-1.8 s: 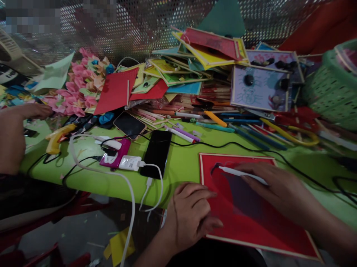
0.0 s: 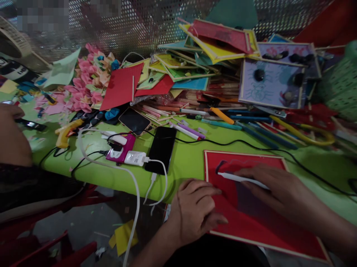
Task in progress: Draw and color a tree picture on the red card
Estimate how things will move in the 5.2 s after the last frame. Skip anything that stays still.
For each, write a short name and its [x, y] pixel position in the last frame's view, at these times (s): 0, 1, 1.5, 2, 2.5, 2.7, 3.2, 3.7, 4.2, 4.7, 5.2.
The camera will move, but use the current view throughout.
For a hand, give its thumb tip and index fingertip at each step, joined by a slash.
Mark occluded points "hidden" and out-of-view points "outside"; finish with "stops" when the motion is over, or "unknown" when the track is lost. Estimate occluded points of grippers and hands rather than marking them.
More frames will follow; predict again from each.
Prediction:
white marker pen: [244, 179] [246, 178] [246, 176] [246, 177] [248, 177] [250, 173] [249, 172] [249, 172] [247, 171] [250, 171] [249, 175]
right hand: [243, 181]/[230, 174] [248, 181]/[235, 174] [247, 180]/[234, 172] [248, 179]/[235, 174] [249, 178]/[237, 173] [251, 176]/[240, 170] [250, 175]/[239, 169] [250, 175]/[238, 168] [248, 174]/[237, 167] [250, 173]/[240, 167] [250, 177]/[239, 171]

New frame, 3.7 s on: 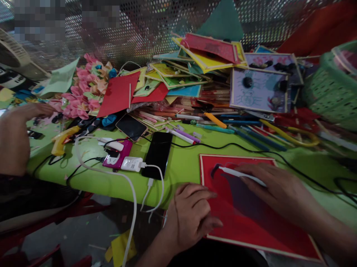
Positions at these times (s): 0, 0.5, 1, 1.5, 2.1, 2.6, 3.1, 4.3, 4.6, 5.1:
white marker pen: [243, 175] [242, 174] [244, 173] [243, 177] [246, 175] [245, 174] [243, 180] [242, 186] stops
right hand: [244, 177]/[233, 171] [242, 176]/[232, 170] [243, 176]/[234, 170] [244, 180]/[234, 173] [247, 177]/[236, 171] [246, 177]/[236, 171] [243, 182]/[232, 176] [243, 186]/[230, 182] stops

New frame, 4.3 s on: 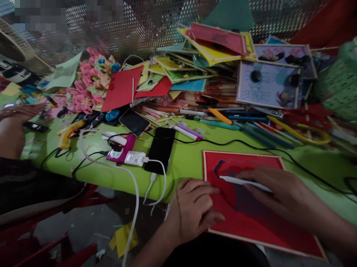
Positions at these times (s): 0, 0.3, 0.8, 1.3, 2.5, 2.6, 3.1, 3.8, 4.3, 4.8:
white marker pen: [245, 182] [245, 182] [244, 182] [245, 180] [249, 174] [250, 173] [249, 171] [247, 178] [252, 173] [254, 172]
right hand: [246, 183]/[233, 178] [246, 182]/[234, 177] [246, 183]/[233, 177] [246, 181]/[234, 175] [249, 176]/[239, 169] [250, 176]/[239, 169] [249, 174]/[240, 168] [248, 179]/[236, 173] [252, 174]/[242, 168] [252, 173]/[244, 168]

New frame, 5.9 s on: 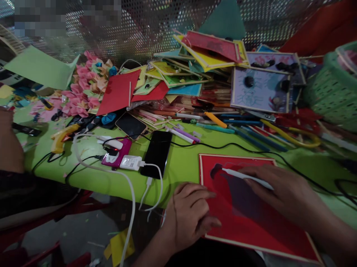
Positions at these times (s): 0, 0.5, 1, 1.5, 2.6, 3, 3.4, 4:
white marker pen: [248, 177] [243, 183] [242, 185] [243, 187] [241, 187] [242, 186] stops
right hand: [247, 180]/[237, 174] [245, 185]/[233, 179] [244, 185]/[230, 178] [245, 187]/[232, 181] [244, 187]/[231, 183] [243, 186]/[232, 181] stops

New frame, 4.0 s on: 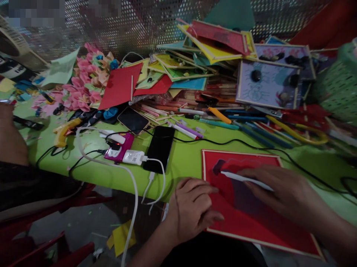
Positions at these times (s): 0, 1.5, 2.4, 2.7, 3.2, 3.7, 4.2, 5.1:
white marker pen: [247, 179] [249, 174] [250, 175] [251, 174] [251, 173] [248, 183] [245, 183] [248, 179]
right hand: [248, 181]/[236, 175] [249, 175]/[239, 170] [249, 177]/[238, 171] [251, 175]/[241, 170] [252, 175]/[243, 169] [248, 181]/[237, 177] [247, 183]/[236, 179] [248, 181]/[236, 174]

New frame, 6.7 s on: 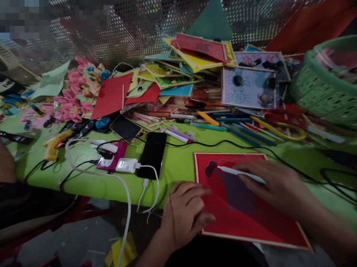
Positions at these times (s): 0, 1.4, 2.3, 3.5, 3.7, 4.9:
white marker pen: [242, 174] [242, 174] [240, 177] [240, 180] stops
right hand: [242, 173]/[232, 170] [242, 174]/[232, 170] [239, 178]/[230, 174] [239, 179]/[227, 175] stops

